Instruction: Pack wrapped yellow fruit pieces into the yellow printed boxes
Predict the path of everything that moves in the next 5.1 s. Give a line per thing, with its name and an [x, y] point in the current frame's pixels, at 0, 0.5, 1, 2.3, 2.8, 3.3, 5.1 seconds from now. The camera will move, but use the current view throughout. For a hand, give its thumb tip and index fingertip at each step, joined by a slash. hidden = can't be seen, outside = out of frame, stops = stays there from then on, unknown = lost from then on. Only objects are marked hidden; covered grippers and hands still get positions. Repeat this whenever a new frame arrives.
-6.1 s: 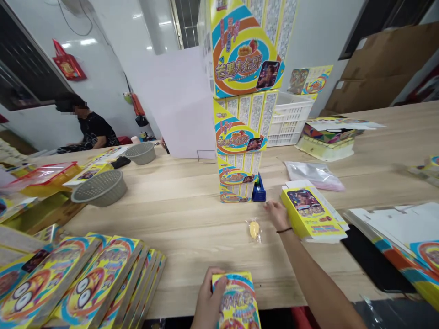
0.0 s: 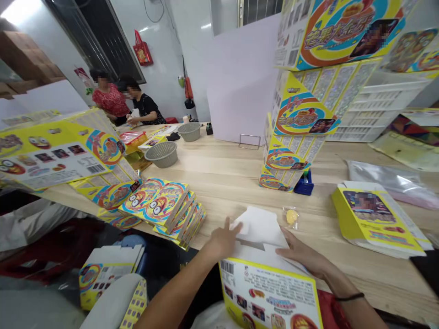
yellow display carton with white interior: [269, 274] [268, 277] [271, 288] [289, 318] [291, 307] [248, 205] [251, 254]
left hand: [238, 248]/[241, 226] [240, 235]/[239, 218] [232, 231]/[236, 229] [250, 291]/[250, 237] [245, 257]/[242, 224] [142, 230]/[142, 223] [221, 210]/[224, 197]
right hand: [277, 248]/[271, 224] [278, 243]/[274, 224] [286, 268]/[266, 238] [293, 295]/[256, 257] [301, 294]/[258, 264] [244, 240]/[235, 238] unknown

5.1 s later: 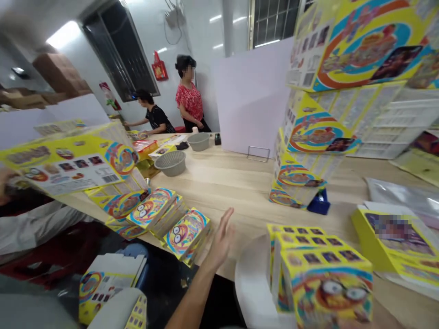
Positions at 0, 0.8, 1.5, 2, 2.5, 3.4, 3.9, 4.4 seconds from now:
yellow display carton with white interior: [268, 285] [260, 266] [254, 252] [254, 252] [254, 252] [252, 239] [248, 235] [248, 235]
bunch of three yellow printed boxes: hidden [246, 254] [241, 241] [236, 228] [231, 215] stops
pair of yellow printed boxes: [187, 232] [187, 232] [191, 235] [194, 237] [247, 281] [234, 245] stops

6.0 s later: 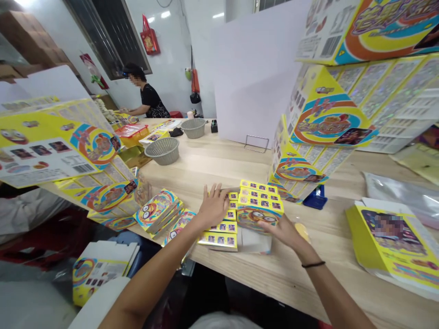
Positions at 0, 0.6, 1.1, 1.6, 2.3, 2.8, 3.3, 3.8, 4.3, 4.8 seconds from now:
bunch of three yellow printed boxes: [259, 205] [252, 208] [250, 203] stops
pair of yellow printed boxes: [157, 210] [157, 210] [162, 209] [173, 207] [219, 201] [280, 226] [280, 233] [271, 227] [279, 230] [279, 223]
left hand: [229, 199]/[230, 190] [231, 208]/[229, 193] [154, 217]/[151, 212] [166, 207]/[169, 211] [207, 230]/[206, 181] [243, 211]/[240, 195] [283, 243]/[279, 214] [274, 224]/[274, 205] [276, 224]/[280, 215] [281, 234]/[282, 217]
right hand: [259, 221]/[269, 193] [255, 220]/[257, 193] [260, 218]/[261, 192] [257, 220]/[258, 198] [267, 246]/[287, 184] [296, 239]/[277, 219] [273, 244]/[274, 219] [270, 238]/[267, 224] [274, 240]/[273, 229] [275, 242]/[269, 226]

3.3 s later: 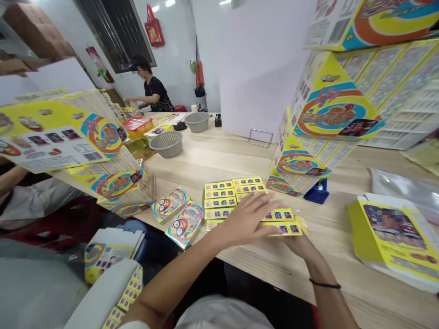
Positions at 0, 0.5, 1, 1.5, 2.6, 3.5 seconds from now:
yellow display carton with white interior: [239, 212] [239, 212] [239, 212] [239, 212] [237, 209] [197, 173]
bunch of three yellow printed boxes: [219, 194] [219, 194] [219, 194] [219, 194] [219, 194] [182, 159]
pair of yellow printed boxes: [216, 219] [216, 219] [216, 219] [216, 219] [216, 219] [178, 171]
bunch of three yellow printed boxes: [251, 189] [251, 189] [251, 189] [251, 189] [251, 189] [202, 158]
pair of yellow printed boxes: [278, 222] [269, 216] [277, 220] [277, 214] [256, 214] [207, 172]
small yellow printed box: [170, 205] [170, 205] [170, 205] [170, 205] [169, 201] [181, 220]
left hand: [279, 230]/[277, 204] [271, 212]/[273, 196] [273, 213]/[278, 205] [277, 222]/[280, 207] [172, 215]/[165, 197] [187, 241]/[180, 227]
right hand: [270, 232]/[273, 210] [267, 227]/[266, 214] [272, 230]/[272, 219] [272, 231]/[267, 217] [254, 226]/[265, 203] [208, 178]/[213, 167]

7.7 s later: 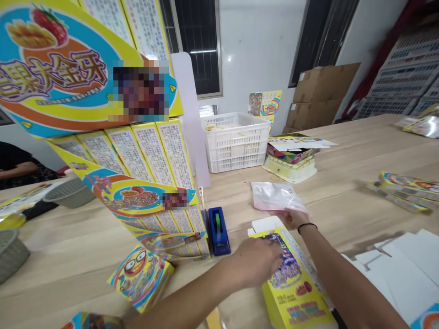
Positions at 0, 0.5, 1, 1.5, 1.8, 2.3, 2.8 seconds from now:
bundle of clear plastic bags: hidden hidden [369, 270] outside outside outside outside
left hand: [280, 255]/[280, 258] [264, 235]/[269, 229] [259, 244]/[254, 225] outside outside outside outside

